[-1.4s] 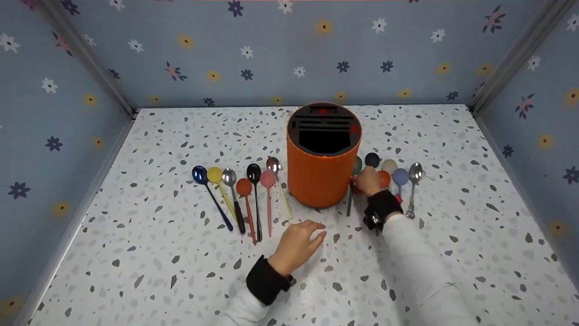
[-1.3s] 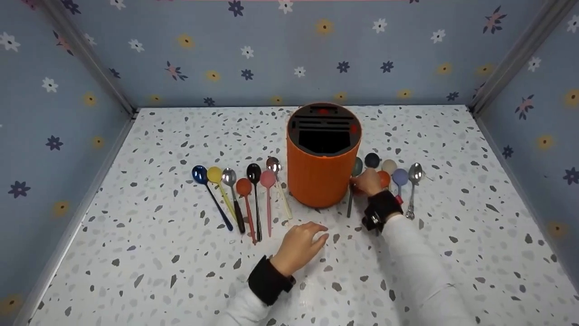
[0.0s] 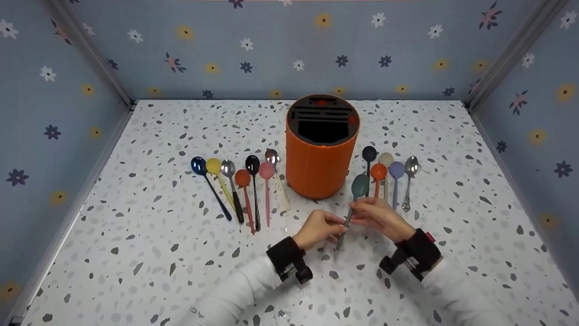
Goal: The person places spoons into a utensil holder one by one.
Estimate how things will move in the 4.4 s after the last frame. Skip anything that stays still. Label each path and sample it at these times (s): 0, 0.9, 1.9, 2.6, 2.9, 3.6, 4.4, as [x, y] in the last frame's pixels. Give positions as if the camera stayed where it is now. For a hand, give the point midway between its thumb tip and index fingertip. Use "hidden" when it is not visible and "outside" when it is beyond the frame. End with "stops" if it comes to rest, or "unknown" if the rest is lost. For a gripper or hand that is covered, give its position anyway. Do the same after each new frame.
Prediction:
teal plastic spoon: [351, 210] [359, 197] [370, 133] [371, 92] [369, 90] [365, 95] [317, 126]
left hand: [340, 224] [346, 213] [351, 149] [348, 110] [345, 107] [344, 112] [331, 130]
right hand: [344, 202] [355, 186] [363, 122] [363, 80] [360, 80] [356, 87] [381, 127]

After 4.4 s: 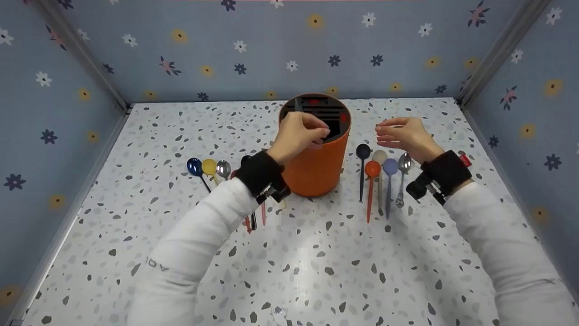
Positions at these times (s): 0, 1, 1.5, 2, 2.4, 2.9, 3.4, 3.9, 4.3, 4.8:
dark navy plastic spoon: [362, 173] [362, 173] [355, 167] [357, 172] [336, 164] [343, 184] [348, 192] [348, 196] [354, 191] [360, 180]
left hand: [322, 128] [331, 196] [327, 201] [328, 205] [328, 205] [327, 202] [335, 211] [337, 214] [337, 211] [340, 203]
right hand: [372, 124] [356, 158] [356, 160] [352, 165] [344, 169] [342, 184] [340, 191] [340, 193] [342, 188] [347, 177]

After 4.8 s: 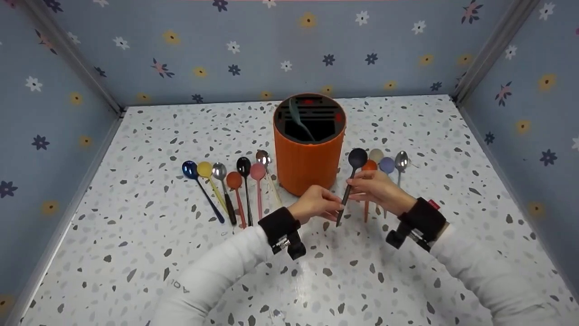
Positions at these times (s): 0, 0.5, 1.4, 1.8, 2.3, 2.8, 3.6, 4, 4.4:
dark navy plastic spoon: [348, 187] [352, 175] [353, 142] [352, 125] [352, 98] [354, 84] [347, 93] [331, 124] [331, 124]
left hand: [337, 203] [339, 194] [337, 162] [336, 147] [334, 122] [334, 108] [329, 98] [324, 115] [325, 133]
right hand: [343, 177] [345, 166] [346, 132] [345, 115] [345, 89] [346, 74] [345, 80] [356, 113] [362, 131]

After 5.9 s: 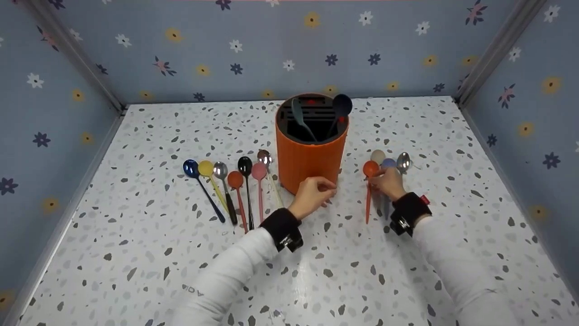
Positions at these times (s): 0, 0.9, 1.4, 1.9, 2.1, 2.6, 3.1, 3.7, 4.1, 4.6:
bright orange plastic spoon: [369, 192] [364, 193] [357, 198] [351, 203] [349, 205] [350, 205] [351, 202] [352, 193] [354, 185] [357, 175]
left hand: [329, 187] [327, 199] [332, 205] [337, 210] [339, 212] [342, 215] [341, 215] [342, 206] [343, 199] [346, 190]
right hand: [365, 174] [357, 180] [348, 183] [345, 188] [344, 190] [344, 189] [345, 189] [347, 178] [349, 170] [352, 159]

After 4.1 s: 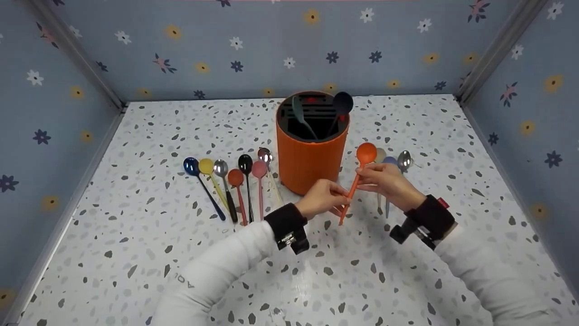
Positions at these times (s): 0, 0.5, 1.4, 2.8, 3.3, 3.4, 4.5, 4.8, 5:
bright orange plastic spoon: [355, 183] [358, 173] [362, 147] [366, 86] [363, 87] [363, 89] [338, 115] stops
left hand: [344, 197] [347, 189] [351, 165] [345, 107] [343, 106] [342, 107] [330, 132] [335, 147] [337, 155]
right hand: [350, 168] [353, 157] [358, 131] [364, 70] [363, 73] [363, 74] [374, 124] [378, 132] [378, 138]

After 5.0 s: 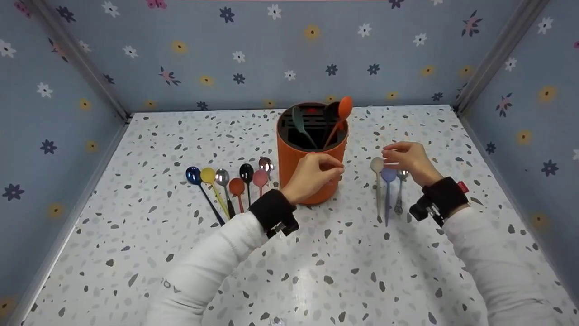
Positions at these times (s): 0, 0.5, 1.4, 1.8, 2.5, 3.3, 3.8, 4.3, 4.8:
lavender plastic spoon: [387, 197] [387, 197] [387, 194] [387, 194] [384, 196] [370, 199] [356, 205] [347, 208] [348, 206]
left hand: [336, 164] [332, 182] [324, 197] [323, 201] [327, 208] [328, 212] [333, 216] [339, 218] [339, 218]
right hand: [377, 147] [381, 163] [385, 176] [385, 179] [379, 185] [363, 187] [350, 193] [342, 196] [344, 194]

